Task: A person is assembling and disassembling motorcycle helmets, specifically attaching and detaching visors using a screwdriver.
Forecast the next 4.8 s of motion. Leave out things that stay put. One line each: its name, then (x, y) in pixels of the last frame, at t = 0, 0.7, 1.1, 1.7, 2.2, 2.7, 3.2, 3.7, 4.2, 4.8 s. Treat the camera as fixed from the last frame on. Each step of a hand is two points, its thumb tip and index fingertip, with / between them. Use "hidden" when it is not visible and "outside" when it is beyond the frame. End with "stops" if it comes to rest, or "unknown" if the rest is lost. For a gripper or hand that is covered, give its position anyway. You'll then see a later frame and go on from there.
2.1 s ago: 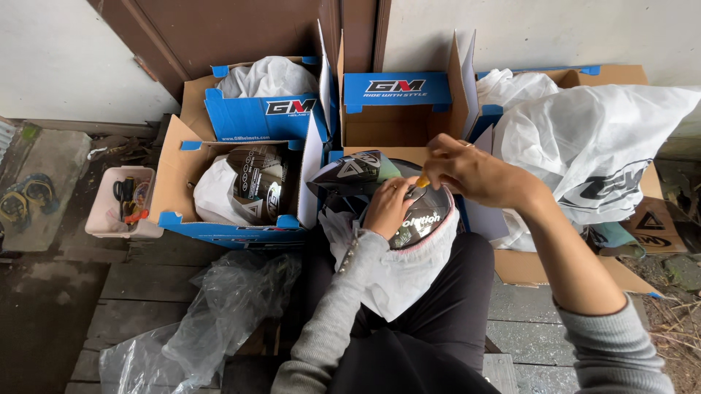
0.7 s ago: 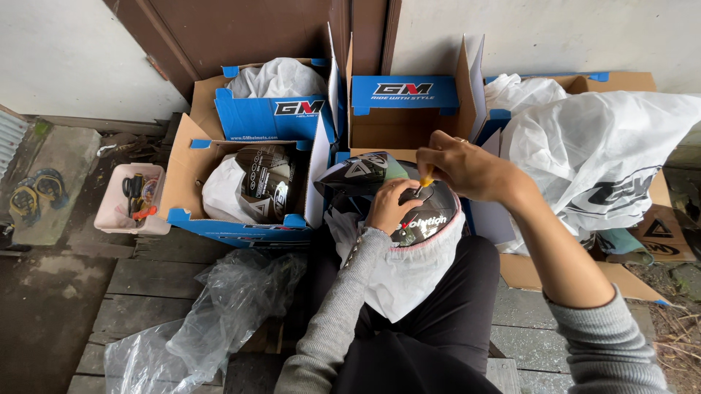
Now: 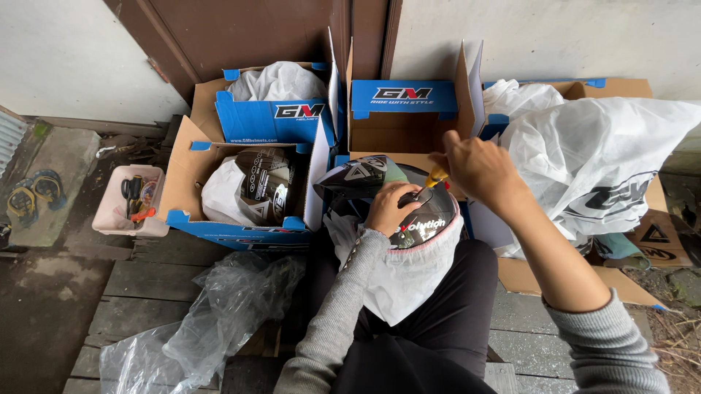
black helmet with blue lining: (403, 214) (406, 216) (406, 214) (407, 212) (407, 212) (403, 211) (404, 212) (398, 211) (398, 208) (404, 199)
yellow-handled screwdriver: (433, 180) (433, 177) (435, 179) (437, 174) (438, 170) (436, 168) (441, 185) (486, 240) (476, 244) (501, 232)
dark tinted visor: (358, 175) (361, 176) (361, 174) (360, 173) (362, 173) (361, 172) (359, 174) (362, 172) (366, 170) (391, 157)
left hand: (426, 208)/(425, 190) (428, 197)/(428, 190) (430, 197)/(428, 190) (434, 197)/(425, 193) (435, 198)/(427, 190) (437, 202)/(422, 194) (431, 200)/(425, 197) (426, 194)/(417, 192) (331, 207)/(337, 207) (360, 210)/(350, 221)
right hand: (437, 169)/(456, 162) (432, 189)/(430, 166) (444, 176)/(438, 169) (439, 176)/(445, 158) (438, 172)/(437, 144) (429, 168)/(439, 145) (452, 174)/(455, 163) (416, 203)/(421, 200) (393, 211)/(430, 205) (423, 197)/(457, 199)

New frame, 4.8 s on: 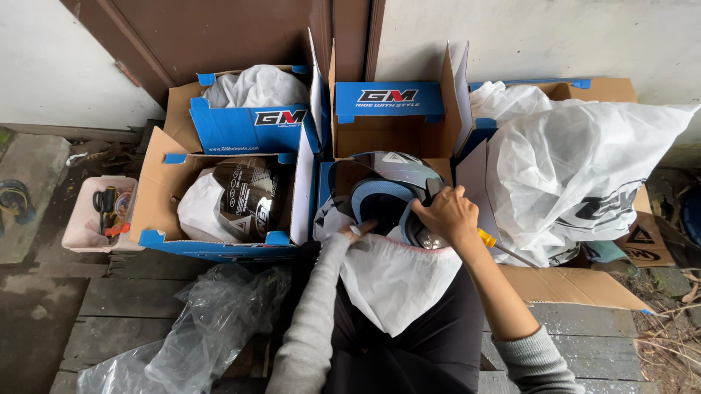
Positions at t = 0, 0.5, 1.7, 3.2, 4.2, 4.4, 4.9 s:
yellow-handled screwdriver: (492, 242) (497, 240) (460, 267) hidden hidden hidden hidden
dark tinted visor: (378, 170) (379, 168) (392, 150) stops
white drawstring helmet bag: (394, 280) (397, 281) (379, 271) (381, 285) stops
left hand: (347, 220)/(338, 230) (366, 223)/(359, 230) (354, 257)/(333, 234) (399, 209)/(365, 179) (378, 202)/(374, 179) (375, 203)/(384, 187) (390, 210)/(383, 183)
right hand: (412, 207)/(447, 207) (422, 202)/(453, 197) (421, 236)/(432, 235) (441, 217)/(449, 218) (422, 207)/(437, 191) (423, 209)/(439, 194) (392, 209)/(391, 204)

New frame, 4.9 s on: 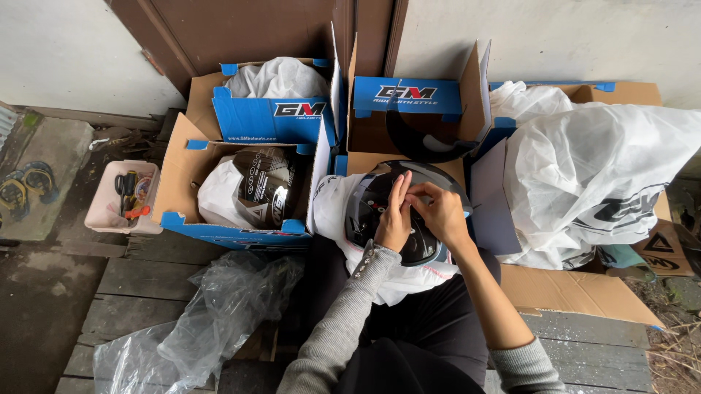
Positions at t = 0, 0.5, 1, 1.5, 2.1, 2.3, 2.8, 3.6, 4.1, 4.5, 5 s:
yellow-handled screwdriver: hidden (448, 238) hidden hidden (472, 198) (476, 194) (443, 182) (420, 165) stops
left hand: (410, 203)/(404, 175) (427, 216)/(405, 179) (425, 211)/(403, 179) (424, 210)/(402, 179) (424, 212)/(403, 182) (424, 212)/(404, 180) (422, 211)/(406, 180) (421, 209)/(404, 180) (431, 215)/(404, 181) stops
right hand: (411, 203)/(410, 198) (434, 192)/(421, 186) (413, 192)/(411, 187) (412, 200)/(413, 196) (414, 199)/(416, 197) (416, 204)/(416, 201) (479, 137)/(470, 129) (422, 170)/(419, 160) (402, 153)/(433, 153) (406, 150)/(431, 145) (406, 147)/(432, 146)

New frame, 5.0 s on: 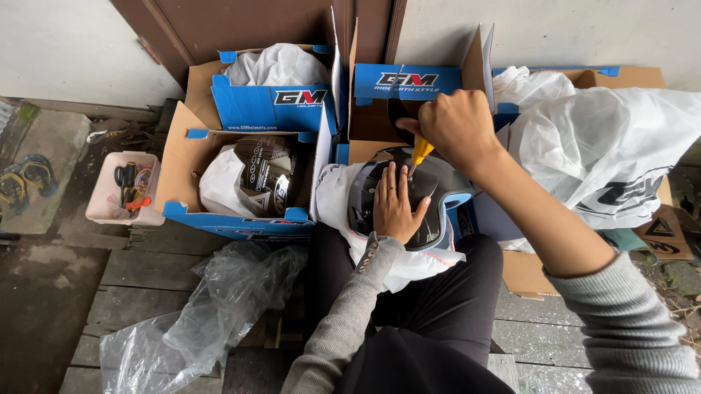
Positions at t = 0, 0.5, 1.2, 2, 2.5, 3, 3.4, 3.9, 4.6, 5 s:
right hand: (409, 131)/(435, 131) (407, 133)/(446, 135) (419, 157)/(421, 142) (419, 150)/(421, 137) (422, 159)/(420, 145) (418, 159)/(414, 146) (415, 160)/(413, 147) (419, 156)/(419, 145) (418, 153)/(419, 138) (419, 165)/(417, 145)

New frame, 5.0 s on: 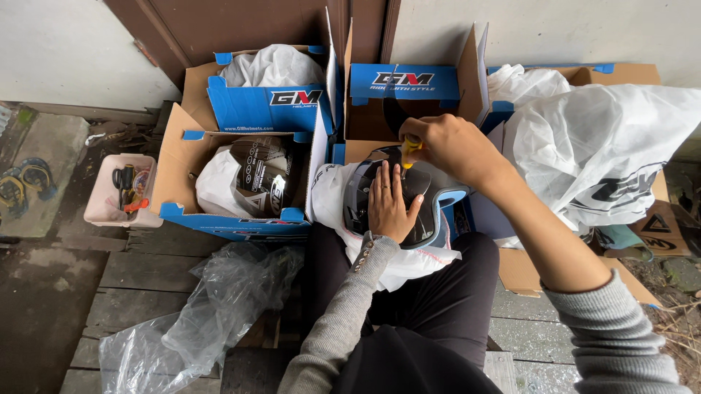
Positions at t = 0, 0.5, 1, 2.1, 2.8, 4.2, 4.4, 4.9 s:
black helmet with blue lining: (402, 197) (402, 193) (400, 192) (403, 197) (406, 222) (401, 162) (380, 123) (392, 159)
yellow-handled screwdriver: (410, 153) (443, 127) (491, 183) (475, 251) hidden hidden hidden (491, 231)
black helmet side cover: hidden hidden hidden hidden hidden hidden (428, 228) (452, 244)
left hand: (425, 201)/(399, 168) (443, 187)/(417, 154) (431, 176)/(437, 145) (378, 183)/(365, 161) (398, 244)/(393, 211) (348, 181)/(338, 159) (322, 162)/(309, 140) (354, 187)/(340, 162)
right hand: (412, 164)/(410, 144) (451, 116)/(456, 90) (486, 150)/(484, 143) (422, 232)/(416, 210) (422, 181)/(412, 161) (434, 165)/(429, 168) (422, 201)/(431, 197) (443, 226)/(449, 217)

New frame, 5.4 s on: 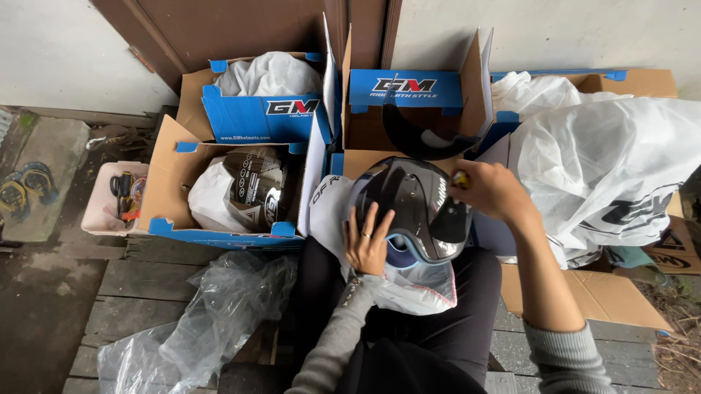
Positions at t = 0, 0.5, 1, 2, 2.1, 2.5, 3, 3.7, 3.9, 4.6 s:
black helmet with blue lining: (410, 210) (407, 224) (408, 218) (413, 232) (413, 232) (413, 232) (414, 231) (414, 232) (405, 225) (408, 225)
yellow-handled screwdriver: (461, 180) (454, 202) (423, 177) (430, 219) (431, 219) (434, 226) (433, 234) (431, 236) (442, 223) hidden
black helmet side cover: (449, 222) (404, 219) (401, 216) (403, 231) (402, 230) (404, 231) (404, 233) (401, 235) (398, 232) (403, 245)
left hand: (385, 228)/(396, 215) (393, 264)/(390, 240) (410, 229)/(402, 201) (411, 233)/(401, 214) (413, 232)/(400, 215) (418, 225)/(403, 209) (411, 216)/(399, 210) (412, 258)/(401, 205) (412, 251)/(391, 203) (420, 260)/(387, 222)
right hand: (451, 196)/(454, 184) (399, 192)/(406, 178) (403, 191)/(412, 182) (409, 246)/(407, 213) (408, 247)/(407, 216) (412, 260)/(404, 218) (416, 267)/(406, 214) (413, 263)/(407, 215) (424, 248)/(436, 212) (472, 253)/(476, 249)

